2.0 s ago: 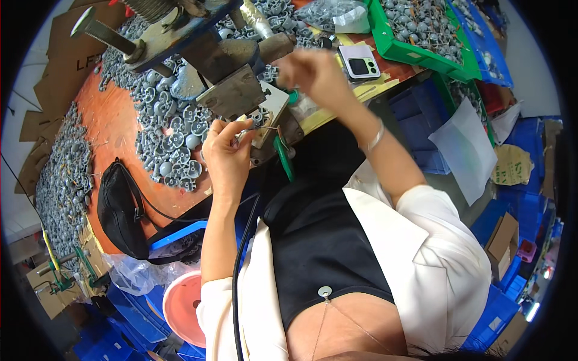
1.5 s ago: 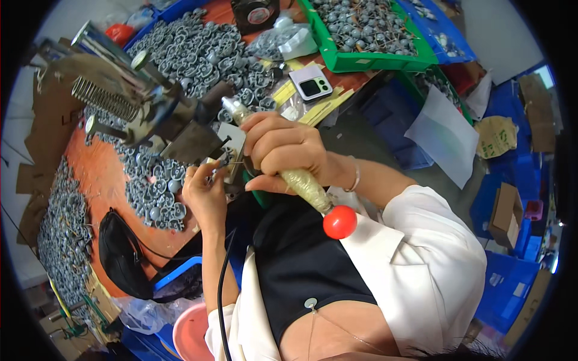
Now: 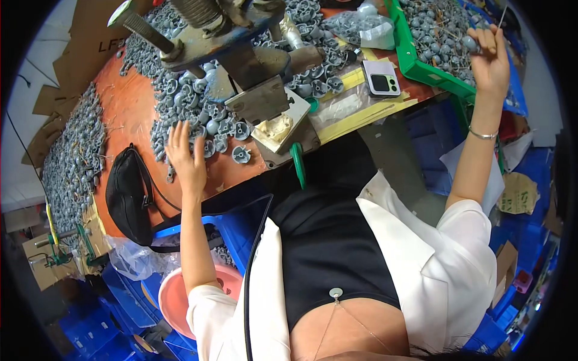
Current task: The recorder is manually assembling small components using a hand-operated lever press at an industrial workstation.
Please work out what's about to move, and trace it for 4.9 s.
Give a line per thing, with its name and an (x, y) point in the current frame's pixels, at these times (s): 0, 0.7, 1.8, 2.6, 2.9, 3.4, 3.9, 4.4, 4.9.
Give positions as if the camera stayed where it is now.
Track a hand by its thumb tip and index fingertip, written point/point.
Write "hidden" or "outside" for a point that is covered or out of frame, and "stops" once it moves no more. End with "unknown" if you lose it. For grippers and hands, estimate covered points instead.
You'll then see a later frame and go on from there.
cord with grey ball end: (479, 41) (361, 156) (318, 157) (288, 160) (275, 154) hidden hidden hidden hidden
grey plastic half shell: hidden (267, 126) (284, 133) (284, 133) (284, 133) (284, 133) hidden hidden hidden
small grey plastic piece: hidden hidden (169, 170) (256, 145) (262, 158) (215, 180) (291, 174) (289, 147) (283, 136)
left hand: (203, 138)/(190, 121) (267, 140)/(257, 128) (178, 170)/(170, 162) (250, 149)/(247, 140) (266, 169)/(265, 162) (223, 180)/(213, 166) (307, 192)/(295, 179) (295, 165)/(288, 157) (267, 155)/(263, 141)
right hand: (499, 32)/(491, 21) (377, 152)/(375, 156) (330, 158)/(322, 158) (297, 167)/(311, 169) (282, 161)/(287, 165) (331, 139)/(328, 135) (312, 163)/(309, 153) (312, 146)/(309, 127) (285, 150)/(287, 145)

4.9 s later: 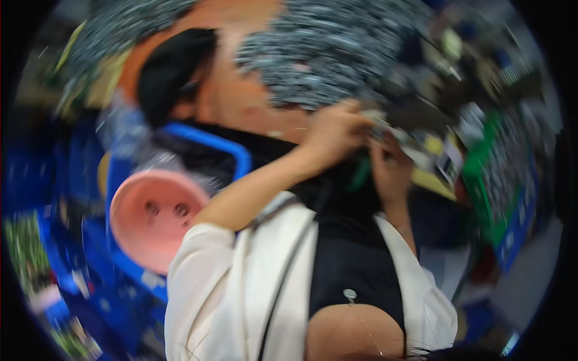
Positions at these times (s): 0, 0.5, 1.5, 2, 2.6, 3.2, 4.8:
press lever with red knob: hidden hidden (463, 99) (470, 207) (468, 88) stops
cord with grey ball end: hidden (382, 138) (388, 155) (397, 149) hidden hidden hidden
left hand: (366, 137)/(374, 125) (374, 133)/(380, 122) (376, 134)/(381, 126) (384, 134)/(381, 127) (161, 2)/outside (357, 55)/(368, 46) (372, 120)/(370, 101)
right hand: (378, 146)/(379, 144) (386, 143)/(388, 144) (477, 57)/(467, 58) (450, 191)/(470, 191) (508, 153)/(508, 160) unknown

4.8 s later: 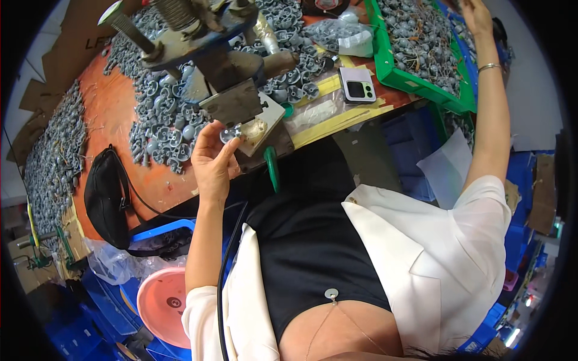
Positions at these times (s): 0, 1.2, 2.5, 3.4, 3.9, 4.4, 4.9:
cord with grey ball end: hidden (439, 123) (306, 169) (268, 147) (287, 155) (262, 138) (262, 131)
grey plastic half shell: (230, 134) (156, 140) (257, 127) stops
small grey plastic piece: hidden hidden hidden (246, 142) (272, 138) (257, 137) (255, 124)
left hand: (238, 138)/(226, 122) (161, 147)/(154, 133) (154, 153)/(147, 153) (245, 153)/(234, 139) (222, 150)/(224, 139) (262, 149)/(255, 135) (256, 134)/(249, 123)
right hand: outside (458, 143)/(445, 118) (318, 169)/(316, 171) (276, 151)/(282, 149) (277, 130)/(275, 132) (264, 140)/(266, 132) (268, 127)/(270, 111)

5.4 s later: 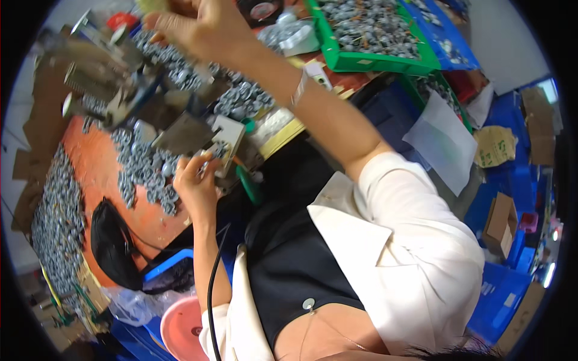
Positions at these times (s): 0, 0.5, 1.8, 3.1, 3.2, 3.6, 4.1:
press lever with red knob: (155, 7) (194, 83) stops
cord with grey ball end: (226, 160) (210, 173) hidden hidden hidden hidden hidden
grey plastic half shell: (217, 151) (208, 161) hidden hidden hidden hidden hidden
cord with grey ball end: hidden hidden (296, 126) (252, 190) (262, 188) (244, 173) (239, 174)
grey plastic half shell: hidden hidden (156, 170) (210, 164) stops
small grey plastic piece: hidden hidden hidden hidden hidden (122, 191) (136, 181)
left hand: (215, 164)/(207, 157) (211, 183)/(211, 189) (163, 170)/(155, 167) (173, 184)/(140, 174) (148, 189)/(121, 182) (126, 186)/(120, 179) (140, 176)/(135, 169)
right hand: (152, 31)/(157, 30) (244, 30)/(245, 16) (290, 128)/(280, 132) (247, 190)/(253, 191) (251, 183)/(253, 187) (243, 180)/(243, 183) (245, 181)/(237, 177)

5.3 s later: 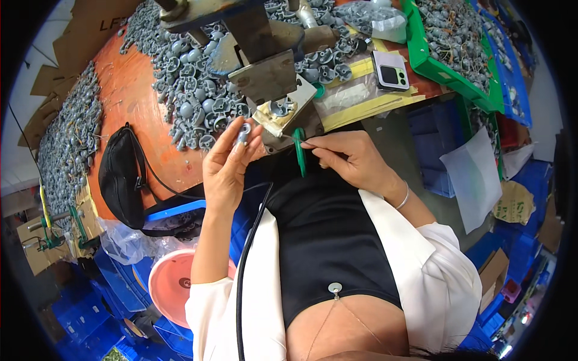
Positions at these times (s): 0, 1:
cord with grey ball end: (305, 144) (294, 142)
small grey plastic piece: (244, 133) (291, 135)
left hand: (241, 142)/(243, 119) (287, 152)/(288, 131)
right hand: (316, 152)/(314, 150) (295, 145)/(292, 151)

